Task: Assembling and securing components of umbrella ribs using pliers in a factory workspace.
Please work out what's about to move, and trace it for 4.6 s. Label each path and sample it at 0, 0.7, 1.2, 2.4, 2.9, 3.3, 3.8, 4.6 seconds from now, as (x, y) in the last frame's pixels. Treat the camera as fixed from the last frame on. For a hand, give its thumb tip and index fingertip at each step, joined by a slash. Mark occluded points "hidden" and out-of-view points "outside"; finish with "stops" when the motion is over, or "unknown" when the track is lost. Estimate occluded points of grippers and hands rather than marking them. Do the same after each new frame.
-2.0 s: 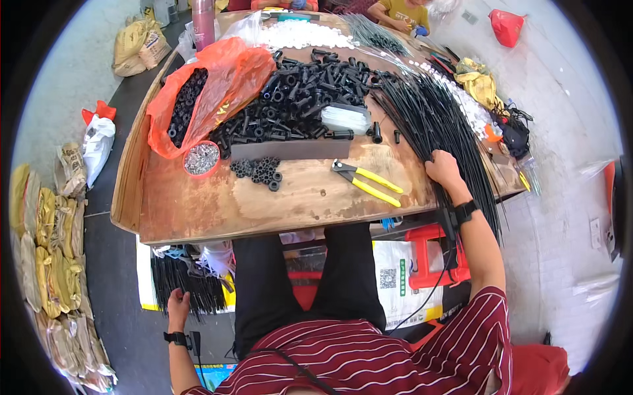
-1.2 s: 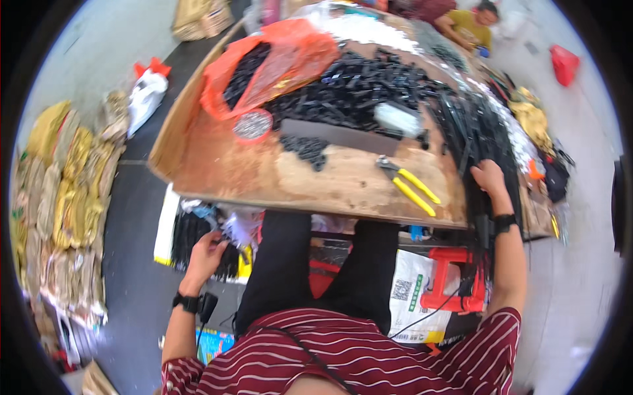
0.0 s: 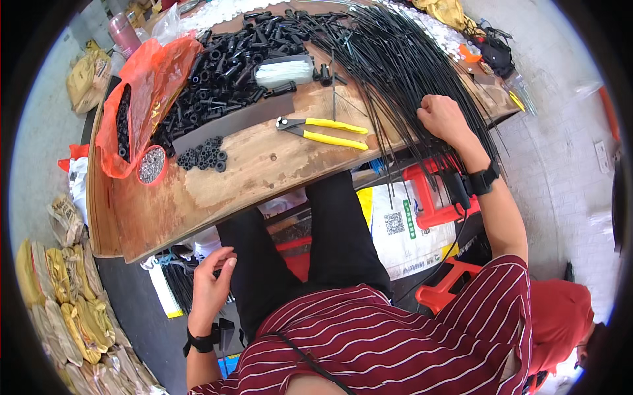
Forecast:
bundle of black umbrella ribs: hidden hidden hidden (367, 68) (379, 8) outside (329, 21) (236, 64)
left hand: (232, 263)/(230, 252) (229, 270)/(225, 260) (232, 270)/(229, 259) outside outside (325, 341)/(312, 321) (295, 80)/(298, 76) (213, 37)/(225, 34)
right hand: (420, 112)/(425, 116) (385, 75)/(392, 70) (356, 91)/(370, 85) (361, 56)/(364, 68) outside outside (330, 24)/(324, 36) (269, 89)/(262, 108)

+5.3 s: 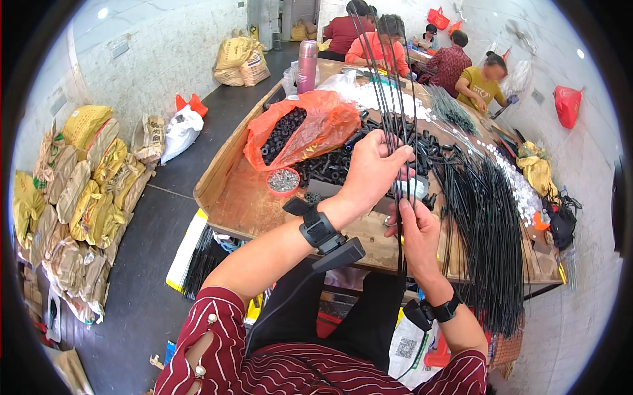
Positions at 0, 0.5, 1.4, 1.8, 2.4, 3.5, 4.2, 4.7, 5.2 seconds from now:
bundle of black umbrella ribs: (402, 163) (379, 167) (398, 161) (402, 180) (383, 185) (353, 245) (354, 247) (356, 243) (366, 231)
left hand: (406, 147)/(404, 147) (388, 137)/(394, 140) (410, 147)/(413, 150) (411, 177)/(420, 175) (391, 193)/(403, 191) (335, 288)/(333, 267) (346, 282)/(365, 244) stops
right hand: (403, 203)/(392, 202) (405, 206)/(394, 214) (412, 244)/(412, 250) (412, 183)/(417, 145) (381, 185)/(378, 182) (358, 230)/(359, 219) (411, 184)/(413, 183) (419, 177)/(419, 176) (556, 309)/(552, 294)

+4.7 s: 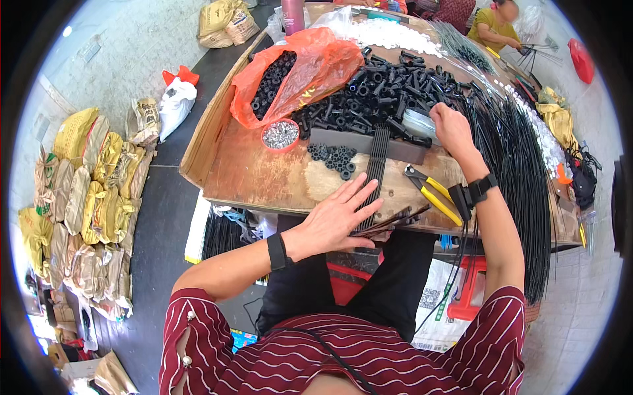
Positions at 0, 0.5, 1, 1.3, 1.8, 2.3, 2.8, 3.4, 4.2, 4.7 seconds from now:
bundle of black umbrella ribs: (371, 197) (381, 183) (372, 192) (367, 188) (372, 185) (372, 187) (371, 188) (370, 198) stops
thin metal wire: (429, 113) hidden hidden hidden hidden hidden hidden (422, 145) (398, 134) (396, 135)
left hand: (371, 246)/(385, 201) (367, 242)/(386, 201) (361, 237)/(383, 197) (369, 242)/(376, 199) (371, 242)/(380, 198) (368, 242)/(381, 198) (363, 243)/(382, 199) (373, 246)/(381, 195) (372, 250)/(380, 197) (353, 234)/(379, 194)

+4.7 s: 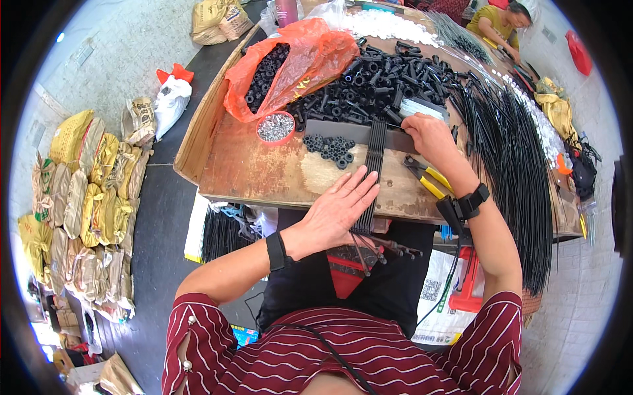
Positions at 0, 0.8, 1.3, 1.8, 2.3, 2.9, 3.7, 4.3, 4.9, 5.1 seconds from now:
left hand: (353, 227)/(379, 186) (365, 244)/(377, 184) (359, 240)/(373, 182) (363, 237)/(374, 183) (364, 242)/(375, 184) (365, 239)/(383, 190) (361, 247)/(379, 196) (366, 249)/(378, 195) (355, 244)/(377, 197) (359, 246)/(379, 196)
right hand: (411, 128)/(408, 128) (407, 127)/(403, 126) (404, 127)/(400, 126) (399, 127)/(398, 126) (401, 118)/(397, 114) (427, 111)/(426, 112) (417, 131)/(414, 129) (408, 128)/(403, 127) (402, 127)/(396, 125) (397, 125)/(392, 118)

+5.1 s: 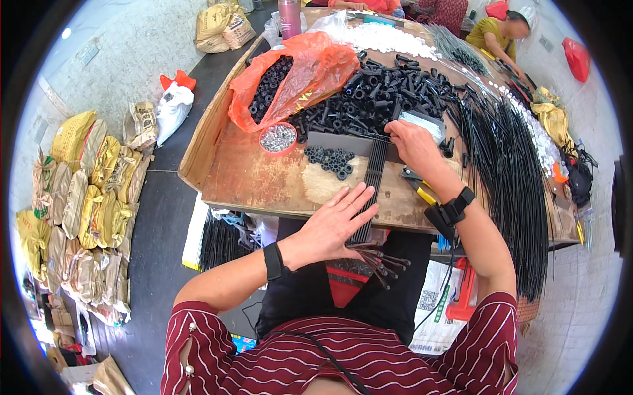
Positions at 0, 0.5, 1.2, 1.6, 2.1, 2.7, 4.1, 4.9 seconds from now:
bundle of black umbrella ribs: (370, 200) (368, 199) (373, 179) (369, 191) (367, 198) (376, 200) (386, 194) (353, 175)
thin metal wire: hidden hidden hidden (418, 118) (443, 131) (433, 178) (431, 159) hidden
left hand: (356, 255)/(376, 207) (357, 255)/(378, 206) (372, 238)/(386, 188) (383, 237)/(390, 228) (383, 233)/(388, 229) (408, 176)/(413, 164) (416, 183)/(423, 170) (368, 185)/(376, 198)
right hand: (395, 137)/(390, 131) (397, 137)/(395, 134) (424, 126)/(425, 127) (424, 121)/(424, 123) (453, 144)/(451, 141) (448, 185)/(447, 176) (461, 170)/(453, 158) (385, 153)/(370, 140)

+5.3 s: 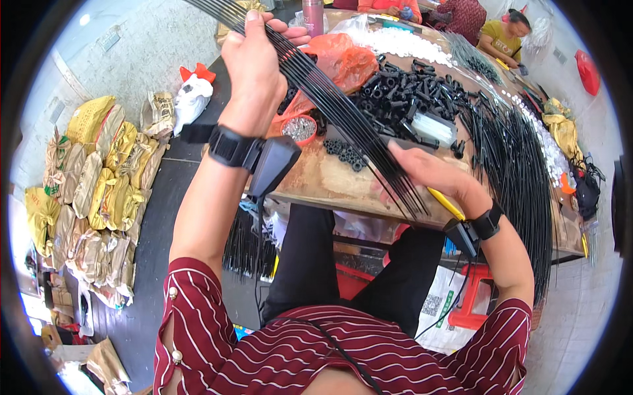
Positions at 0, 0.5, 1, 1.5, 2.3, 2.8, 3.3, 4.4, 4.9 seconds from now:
bundle of black umbrella ribs: (312, 84) (357, 210) (398, 164) (405, 177) (395, 196) (386, 188) (414, 219) (401, 223) (393, 222)
thin metal wire: hidden hidden hidden hidden (384, 168) (409, 177) (429, 185) (424, 176) (413, 174)
black plastic umbrella runner: hidden hidden hidden hidden hidden hidden hidden (389, 146) (370, 149)
left hand: (255, 11)/(277, 18) (361, 172)/(348, 148) (403, 177)/(375, 187) (415, 154)/(419, 170) (374, 151)/(394, 166) (407, 166)/(409, 164) (410, 135)/(417, 125) (399, 157)/(405, 150) (385, 162)/(388, 154)
right hand: (387, 156)/(381, 178) (381, 243)/(385, 247) (441, 118)/(416, 154) (437, 137)/(419, 143) (391, 178)/(378, 175) (400, 175)/(373, 185) (410, 194)/(400, 195) (405, 185)/(396, 186) (390, 191)/(385, 184)

